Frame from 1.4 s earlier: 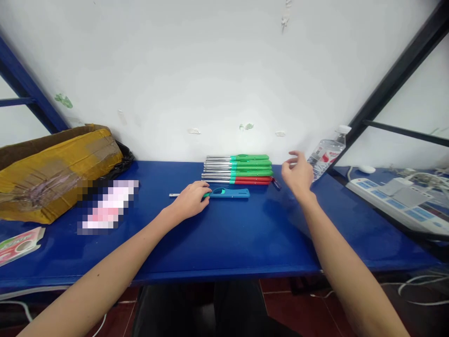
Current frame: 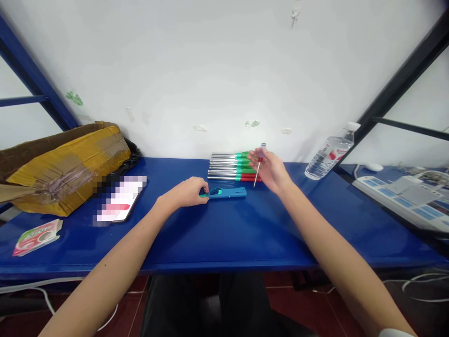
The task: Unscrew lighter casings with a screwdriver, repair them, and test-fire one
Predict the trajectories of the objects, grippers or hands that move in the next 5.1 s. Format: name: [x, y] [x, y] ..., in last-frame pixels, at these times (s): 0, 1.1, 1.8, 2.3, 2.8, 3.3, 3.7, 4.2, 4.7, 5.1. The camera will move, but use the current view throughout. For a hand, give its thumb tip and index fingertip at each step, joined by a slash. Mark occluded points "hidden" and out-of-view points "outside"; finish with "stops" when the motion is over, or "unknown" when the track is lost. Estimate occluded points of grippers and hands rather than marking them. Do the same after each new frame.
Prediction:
blue long-neck utility lighter: [220, 194] [224, 190] [227, 198] stops
small purple-handled screwdriver: [260, 163] [256, 176] [249, 173] stops
left hand: [207, 198]/[206, 195] [220, 187]/[218, 195] [225, 204]/[230, 191] [224, 200]/[231, 190] stops
right hand: [261, 147]/[256, 151] [270, 144]/[262, 161] [260, 148]/[251, 163] [255, 152]/[247, 168] [248, 160]/[246, 166] [257, 151]/[252, 172] [253, 152]/[248, 169] [253, 154]/[251, 169] [260, 149]/[255, 173] [252, 151]/[249, 166]

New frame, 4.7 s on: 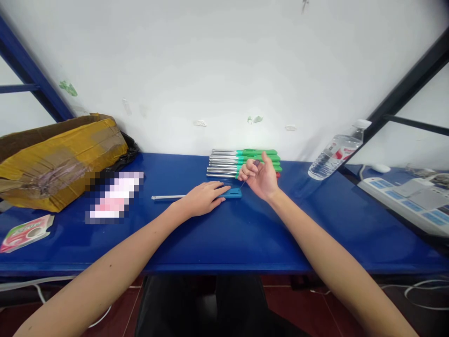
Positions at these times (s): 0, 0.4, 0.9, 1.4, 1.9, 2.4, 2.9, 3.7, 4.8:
right hand: [263, 146]/[257, 172] [255, 148]/[250, 164] [254, 153]/[251, 163] [259, 149]/[255, 168] [261, 147]/[254, 174] [258, 148]/[251, 165] [255, 149]/[252, 164] [256, 148]/[251, 165] [268, 144]/[258, 170]

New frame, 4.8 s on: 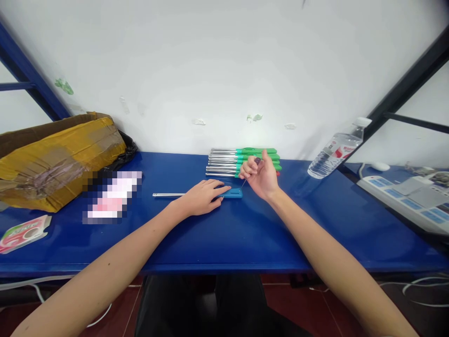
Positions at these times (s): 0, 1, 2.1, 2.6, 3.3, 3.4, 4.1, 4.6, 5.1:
right hand: [267, 143]/[257, 169] [253, 149]/[248, 161] [258, 147]/[254, 168] [260, 146]/[256, 172] [254, 150]/[255, 168] [250, 155]/[250, 163] [253, 150]/[252, 162] [255, 150]/[254, 160] [258, 149]/[260, 164]

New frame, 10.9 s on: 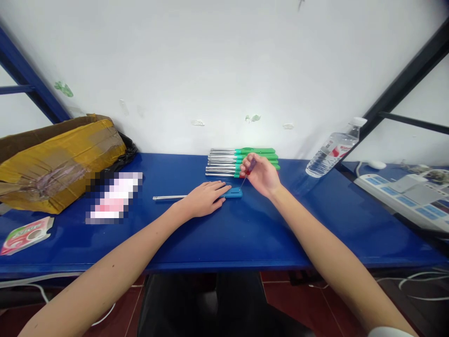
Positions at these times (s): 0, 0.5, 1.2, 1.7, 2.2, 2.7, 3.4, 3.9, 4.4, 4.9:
small purple-handled screwdriver: [248, 173] [248, 173] [249, 171] [249, 172] [249, 172] [249, 173] [248, 174] [249, 173] [258, 171] [243, 186]
right hand: [252, 151]/[252, 162] [254, 149]/[252, 159] [254, 149]/[253, 160] [255, 149]/[254, 161] [259, 147]/[257, 164] [264, 143]/[259, 166] [259, 146]/[253, 159] [264, 143]/[252, 162] [271, 140]/[262, 164] [241, 188]/[238, 191]

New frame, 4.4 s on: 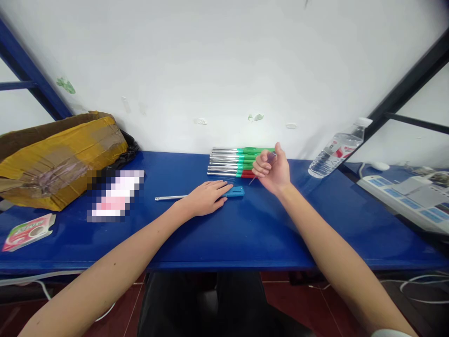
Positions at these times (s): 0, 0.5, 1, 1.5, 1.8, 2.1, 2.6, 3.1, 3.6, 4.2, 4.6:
blue long-neck utility lighter: [230, 193] [228, 192] [229, 192] [229, 192] [216, 193] stops
small purple-handled screwdriver: [261, 170] [245, 186] [242, 188] [244, 180] [243, 180] [241, 181] [250, 172] [258, 172] [262, 188] [269, 185] [268, 184]
left hand: [227, 198]/[234, 187] [224, 196]/[231, 186] [224, 197]/[231, 186] [228, 195]/[231, 181] [227, 185]/[227, 183] [227, 186]/[228, 187] [190, 167]/[191, 169] [188, 172]/[189, 169] [190, 175]/[191, 175] [184, 172]/[185, 171] [186, 161]/[186, 161]
right hand: [275, 140]/[265, 163] [243, 188]/[240, 191] [241, 187]/[242, 189] [241, 183]/[238, 183] [233, 182]/[231, 184] [231, 184]/[229, 186] [241, 171]/[239, 177] [260, 164]/[248, 167] [269, 191]/[264, 187] [275, 187]/[271, 184] [269, 184]/[264, 181]

